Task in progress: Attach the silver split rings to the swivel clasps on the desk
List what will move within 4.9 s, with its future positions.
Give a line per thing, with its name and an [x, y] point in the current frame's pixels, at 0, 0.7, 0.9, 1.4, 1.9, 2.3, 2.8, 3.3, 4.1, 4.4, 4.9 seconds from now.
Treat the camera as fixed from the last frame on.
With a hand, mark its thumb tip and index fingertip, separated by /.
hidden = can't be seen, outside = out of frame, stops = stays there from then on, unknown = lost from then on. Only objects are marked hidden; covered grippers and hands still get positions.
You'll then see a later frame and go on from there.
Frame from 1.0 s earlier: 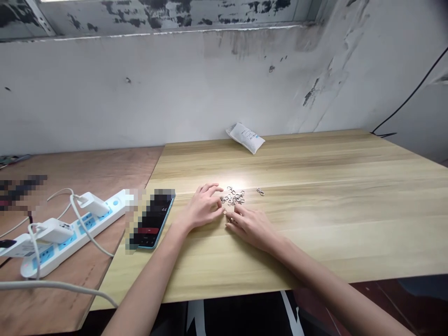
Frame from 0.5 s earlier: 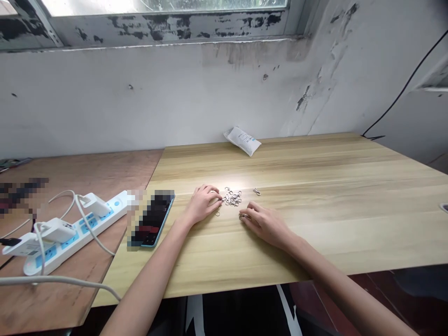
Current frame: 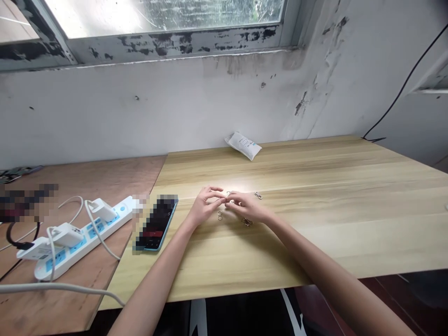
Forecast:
left hand: [225, 200]/[227, 199] [223, 196]/[224, 201] [224, 197]/[224, 200] [223, 195]/[224, 194] [225, 199]/[230, 199] [227, 201]/[229, 203] [222, 198]/[225, 200] [221, 204]/[222, 207] [228, 205]/[230, 207] [227, 205]/[230, 204] [225, 208]/[220, 214]
right hand: [227, 204]/[223, 206] [225, 199]/[225, 205] [226, 195]/[229, 202] [229, 194]/[228, 200] [230, 197]/[232, 203] [230, 200]/[230, 206] [228, 198]/[228, 206] [228, 205]/[226, 209] [235, 201]/[235, 205] [237, 204]/[234, 207] [231, 205]/[230, 209]

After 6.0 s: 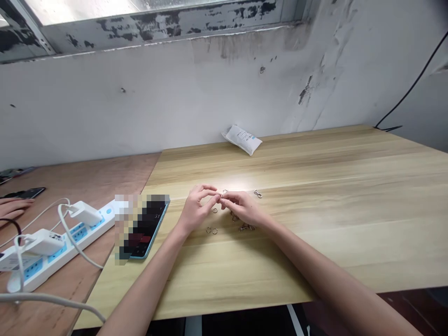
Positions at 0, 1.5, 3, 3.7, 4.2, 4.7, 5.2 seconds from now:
silver swivel clasp: [221, 197] [220, 198] [217, 199] [246, 221] hidden hidden hidden
left hand: [219, 196]/[222, 198] [215, 198]/[216, 199] [215, 194]/[216, 198] [220, 223]/[224, 210] [218, 240]/[221, 216] [226, 211]/[225, 196] [230, 211]/[230, 203]
right hand: [221, 200]/[221, 209] [219, 202]/[219, 209] [223, 204]/[221, 207] [252, 230]/[244, 219] [250, 267]/[239, 231] [240, 236]/[237, 222] [245, 249]/[238, 232]

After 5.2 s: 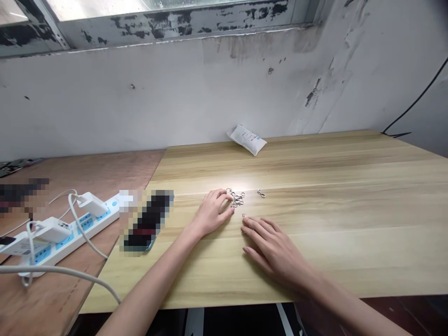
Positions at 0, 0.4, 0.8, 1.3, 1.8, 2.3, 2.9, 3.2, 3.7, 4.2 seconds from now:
silver swivel clasp: hidden hidden [234, 200] [227, 192] [228, 192] [227, 192] [223, 197] [236, 214] hidden hidden
left hand: [233, 209]/[233, 201] [234, 201]/[234, 205] [234, 203]/[233, 206] [227, 194]/[227, 195] [224, 196]/[224, 198] [226, 195]/[226, 196] [223, 202]/[223, 204] [213, 209]/[213, 212] [223, 205]/[224, 204] [230, 202]/[231, 205]
right hand: [247, 246]/[240, 231] [249, 229]/[245, 220] [251, 214]/[249, 217] [228, 193]/[223, 199] [232, 194]/[226, 191] [229, 195]/[227, 199] [226, 199]/[222, 204] [240, 214]/[237, 218] [243, 204]/[242, 204] [237, 201]/[239, 205]

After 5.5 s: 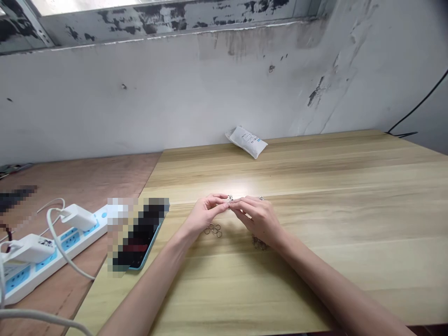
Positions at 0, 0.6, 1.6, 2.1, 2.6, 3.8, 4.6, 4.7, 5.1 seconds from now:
silver swivel clasp: [230, 201] [230, 204] [230, 206] [249, 228] [247, 243] stops
left hand: [230, 205]/[232, 208] [227, 205]/[228, 208] [225, 208]/[226, 212] [210, 227]/[210, 234] [149, 225]/[152, 219] [227, 204]/[227, 206] [231, 205]/[231, 209] stops
right hand: [234, 207]/[230, 210] [233, 208]/[228, 205] [236, 208]/[236, 214] [253, 227]/[250, 232] [265, 236]/[265, 243] [235, 206]/[237, 208] [236, 204]/[238, 209] [236, 204]/[239, 209] [238, 207]/[237, 212]

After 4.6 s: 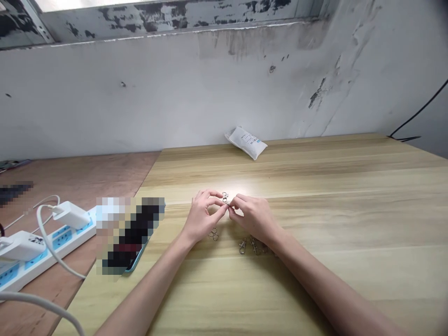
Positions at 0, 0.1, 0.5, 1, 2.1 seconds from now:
right hand: [232, 206]/[234, 210] [232, 205]/[235, 211] [235, 209]/[234, 214] [225, 210]/[223, 205] [227, 206]/[226, 214]

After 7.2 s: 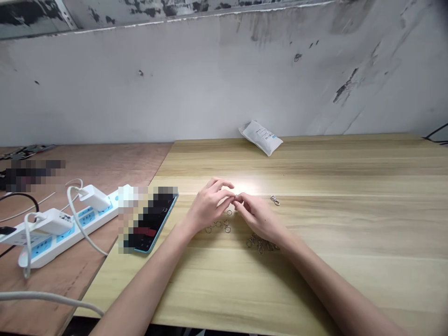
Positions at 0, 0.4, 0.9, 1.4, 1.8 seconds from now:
silver swivel clasp: [235, 198] [238, 196] [248, 215] hidden hidden
silver swivel clasp: [249, 200] [249, 200] [249, 200] [248, 198] [244, 215]
silver split ring: [233, 195] [233, 196] [226, 206] hidden hidden
left hand: [232, 197]/[237, 199] [230, 197]/[231, 199] [224, 203]/[225, 208] [234, 213]/[231, 218] [231, 209]/[229, 213]
right hand: [235, 202]/[235, 210] [242, 197]/[242, 202] [252, 213]/[249, 216] [259, 199]/[257, 204] [257, 198]/[255, 202]

